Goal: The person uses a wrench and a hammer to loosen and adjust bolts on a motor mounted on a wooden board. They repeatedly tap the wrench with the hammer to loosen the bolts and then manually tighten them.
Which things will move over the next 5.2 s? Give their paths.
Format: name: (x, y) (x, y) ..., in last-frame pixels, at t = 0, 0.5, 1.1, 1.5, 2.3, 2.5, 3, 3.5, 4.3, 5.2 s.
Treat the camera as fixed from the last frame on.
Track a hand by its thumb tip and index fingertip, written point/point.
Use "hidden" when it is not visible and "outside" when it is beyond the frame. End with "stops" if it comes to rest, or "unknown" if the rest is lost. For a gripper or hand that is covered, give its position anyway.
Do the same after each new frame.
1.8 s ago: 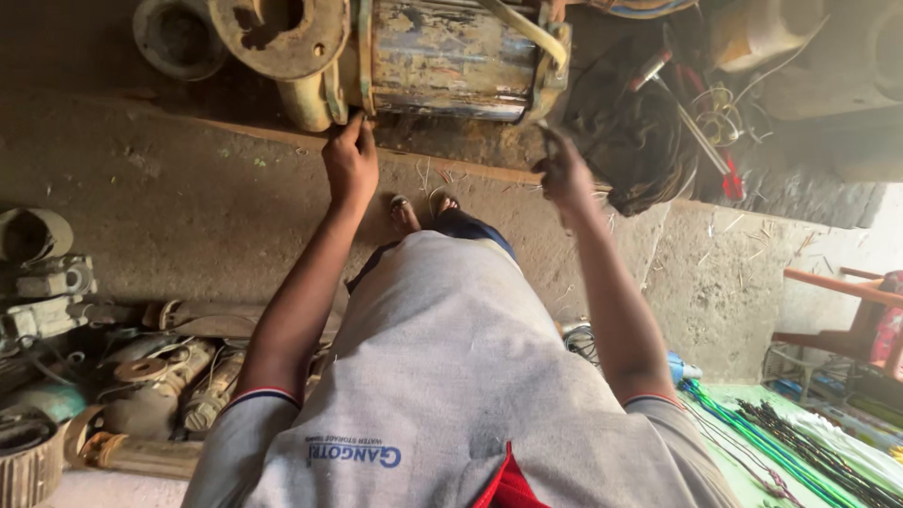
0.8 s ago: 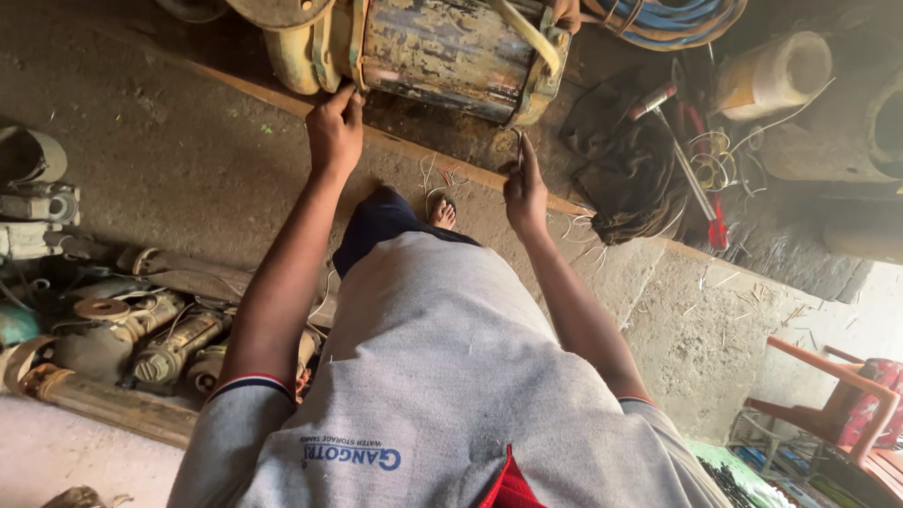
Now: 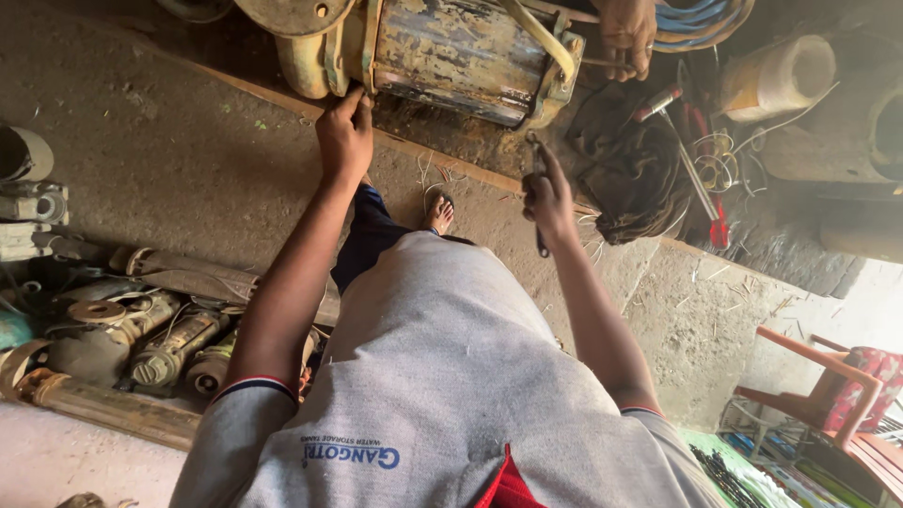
dark ring wrench: (539, 195) (502, 184) (524, 166) (558, 149) (504, 196) (553, 169) (507, 182) stops
left hand: (366, 98)/(362, 87) (364, 101)/(362, 88) (364, 103)/(363, 89) (362, 107)/(361, 95) (363, 107)/(359, 92) (363, 112)/(356, 97) (363, 112)/(353, 94) (356, 114)/(348, 98) (358, 109)/(365, 112) (361, 104)/(362, 109)
right hand: (539, 178)/(545, 144) (511, 162)/(525, 133) (525, 172)/(531, 133) (536, 137)/(522, 139) (514, 163)/(519, 138) (538, 139)/(524, 139) (516, 144)/(516, 137) (508, 141)/(510, 139) (512, 143)/(515, 140) (515, 143)/(514, 144)

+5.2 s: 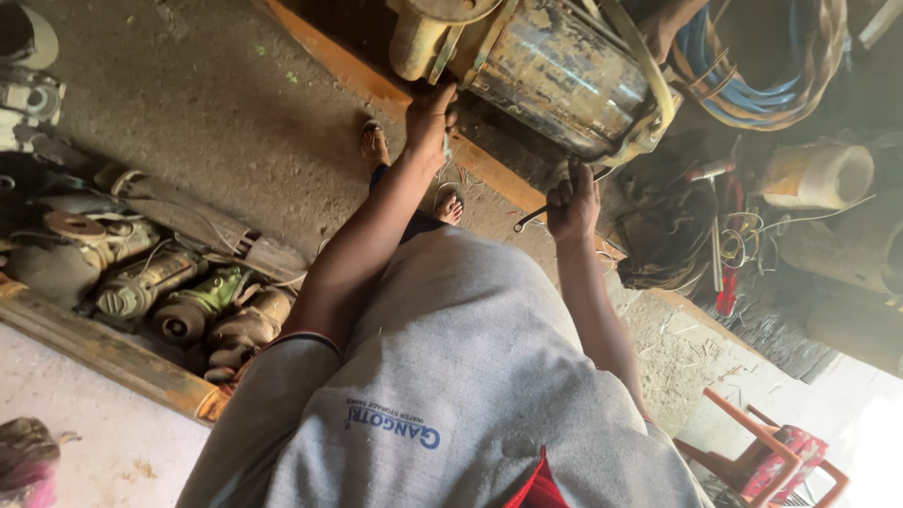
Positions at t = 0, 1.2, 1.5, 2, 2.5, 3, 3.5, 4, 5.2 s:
dark ring wrench: (560, 200) (565, 200) (560, 199) (563, 195) (567, 198) (565, 197) (567, 198) (575, 205) (570, 222)

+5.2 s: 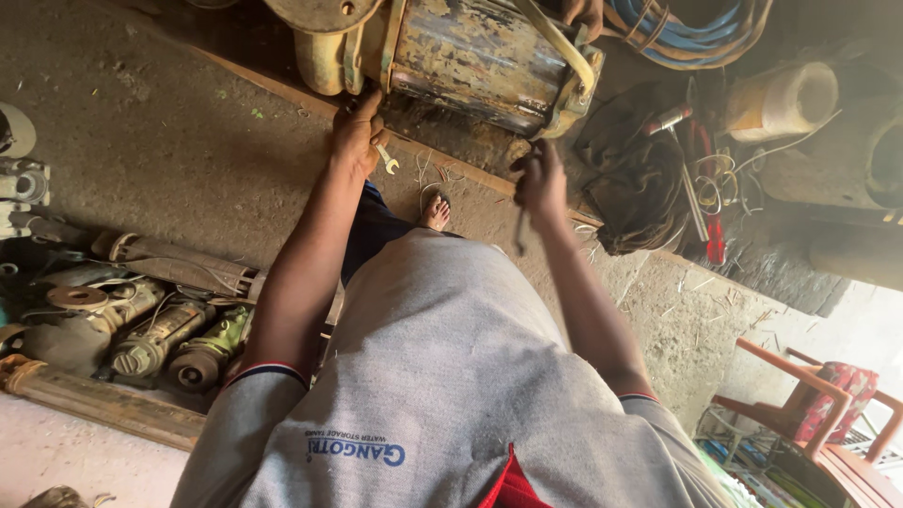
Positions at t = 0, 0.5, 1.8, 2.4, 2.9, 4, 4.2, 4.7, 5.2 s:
dark ring wrench: (526, 202) (539, 199) (507, 192) (511, 192) (515, 189) (557, 191) (556, 205) (534, 194) (566, 176)
left hand: (377, 91)/(369, 92) (376, 91)/(368, 93) (372, 108)/(368, 85) (376, 100)/(377, 104) (380, 101)/(376, 83) (387, 93)/(381, 84) stops
right hand: (532, 157)/(532, 136) (537, 166)/(538, 139) (522, 159)/(529, 133) (524, 158)/(533, 132) (526, 159)/(537, 134) (551, 151)/(546, 131) (553, 163)/(552, 136) (536, 152)/(536, 135) (543, 136)/(535, 128)

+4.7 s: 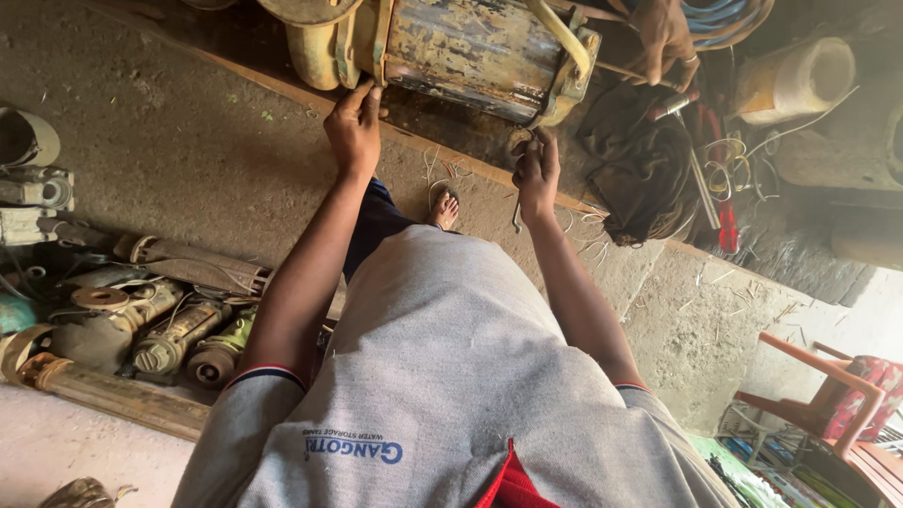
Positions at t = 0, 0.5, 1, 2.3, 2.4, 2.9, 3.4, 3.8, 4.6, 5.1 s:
dark ring wrench: (523, 186) (553, 166) (534, 184) (548, 172) (546, 192) (604, 148) stops
silver open-end wrench: hidden hidden hidden hidden hidden (370, 127) (372, 129) (374, 158) (425, 165) (438, 206)
long rusty bolt: hidden hidden hidden hidden hidden hidden (456, 111) (543, 134) (597, 176) (596, 188)
small hex nut: hidden hidden hidden hidden hidden hidden hidden hidden (474, 166) (472, 195)
left hand: (379, 90)/(374, 79) (377, 91)/(374, 82) (377, 88)/(373, 80) (375, 94)/(371, 87) (373, 93)/(367, 83) (367, 86)/(369, 97) (366, 88)/(368, 87) (382, 125)/(381, 124) (472, 168)/(476, 151) (494, 209)/(499, 188)
right hand: (533, 146)/(533, 129) (540, 129)/(532, 121) (533, 146)/(534, 123) (538, 131)/(529, 126) (546, 143)/(541, 128) (545, 123)/(548, 112) (527, 132)/(524, 130) (611, 148)/(603, 142) (708, 192)/(714, 177) (688, 191)/(696, 169)

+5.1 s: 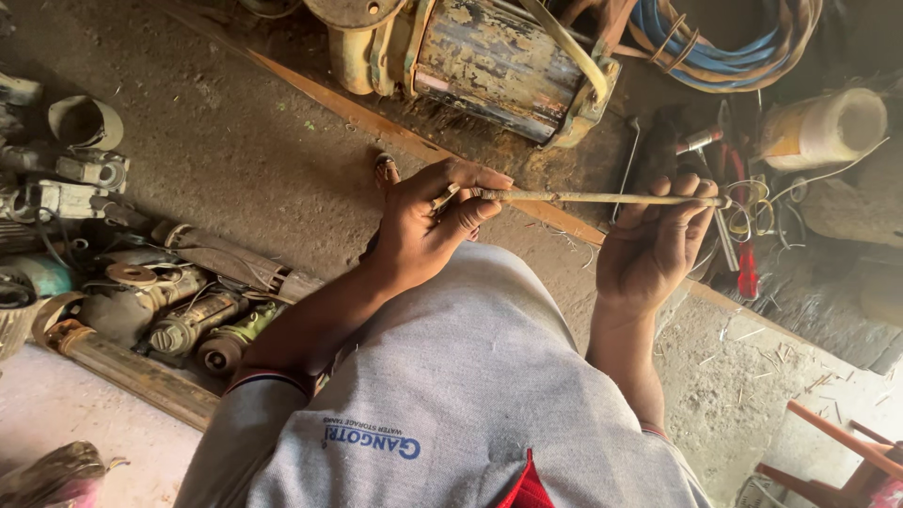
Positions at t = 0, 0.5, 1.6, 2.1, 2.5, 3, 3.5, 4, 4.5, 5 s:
silver open-end wrench: (442, 198) (427, 191) (420, 184) (456, 159) (454, 178) (456, 181) (453, 129) (451, 98) (378, 165) (411, 173)
long rusty bolt: (600, 198) (614, 199) (625, 200) (643, 196) (652, 202) (654, 208) (646, 216) (606, 192) (619, 188) (621, 187)
small hex nut: (477, 192) (484, 189) (484, 182) (522, 110) (507, 100) (485, 86) (460, 70) (460, 70) hidden hidden
left hand: (495, 207)/(502, 186) (477, 196)/(484, 178) (474, 186)/(479, 170) (506, 105)/(506, 83) (513, 121)/(530, 123) (519, 113)/(517, 108) (452, 55)/(465, 41) (448, 99)/(454, 77) (403, 158)/(402, 153) (432, 168)/(431, 172)
right hand: (696, 211)/(705, 190) (709, 221)/(716, 199) (711, 227)/(721, 207) (722, 226)/(732, 207) (731, 233)/(742, 216) (736, 242)/(749, 225) (721, 258)/(728, 242) (660, 212)/(661, 210) (665, 206)/(667, 202) (669, 200)/(667, 198)

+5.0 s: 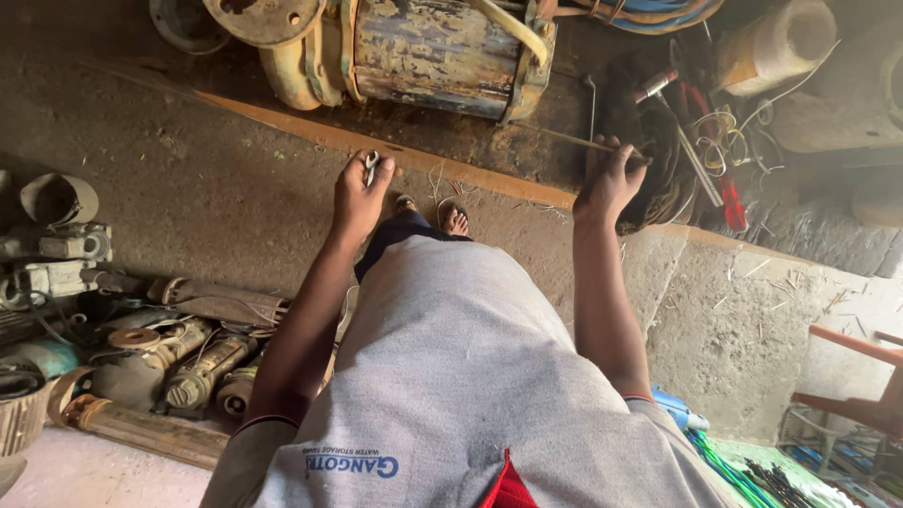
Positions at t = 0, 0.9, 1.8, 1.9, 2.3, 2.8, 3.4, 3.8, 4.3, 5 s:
silver open-end wrench: (370, 169) (377, 169) (412, 134) (411, 134) (402, 140) (378, 150) (368, 141) (375, 142) (376, 142) (367, 147)
long rusty bolt: (581, 141) (578, 133) (470, 112) (467, 114) (455, 116) (448, 115) (442, 115) (446, 114) (444, 111) (447, 118)
left hand: (389, 161)/(389, 165) (399, 163)/(399, 166) (422, 101)/(421, 100) (420, 102)/(418, 101) (414, 105)/(410, 104) (390, 111)/(385, 109) (361, 108)/(365, 105) (368, 102)/(371, 104) (366, 105)/(371, 108) (363, 106)/(368, 112)
right hand: (630, 144)/(628, 142) (623, 133)/(619, 132) (534, 125)/(534, 115) (529, 127)/(529, 117) (521, 127)/(522, 119) (515, 127)/(510, 120) (509, 131)/(508, 123) (511, 129)/(511, 121) (514, 126)/(511, 123) (518, 127)/(520, 125)

